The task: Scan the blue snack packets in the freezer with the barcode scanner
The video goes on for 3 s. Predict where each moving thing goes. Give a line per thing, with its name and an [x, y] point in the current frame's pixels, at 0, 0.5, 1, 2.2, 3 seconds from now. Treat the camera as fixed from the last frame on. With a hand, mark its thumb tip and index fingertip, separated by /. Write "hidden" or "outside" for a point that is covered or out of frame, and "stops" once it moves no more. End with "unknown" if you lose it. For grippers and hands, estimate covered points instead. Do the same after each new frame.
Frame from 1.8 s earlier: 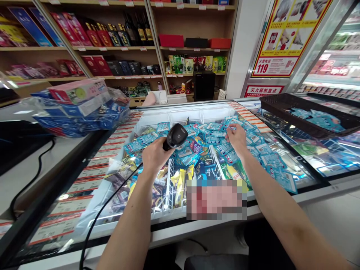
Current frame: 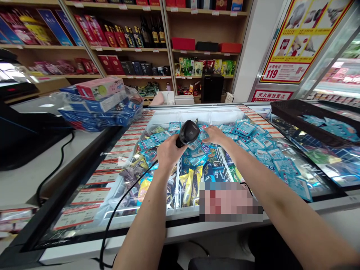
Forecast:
black handheld barcode scanner: [188, 133] [191, 135] [200, 140] [195, 137] [191, 136]
blue snack packet: [203, 135] [219, 126] [220, 133] [244, 129] [246, 129]
left hand: [187, 144]/[181, 141] [190, 144]/[184, 141] [196, 149]/[193, 142] [193, 147]/[188, 142] [190, 146]/[184, 142]
right hand: [203, 141]/[205, 132] [224, 128]/[225, 128] [226, 136]/[226, 132] [238, 134]/[242, 127] [222, 145]/[218, 140]

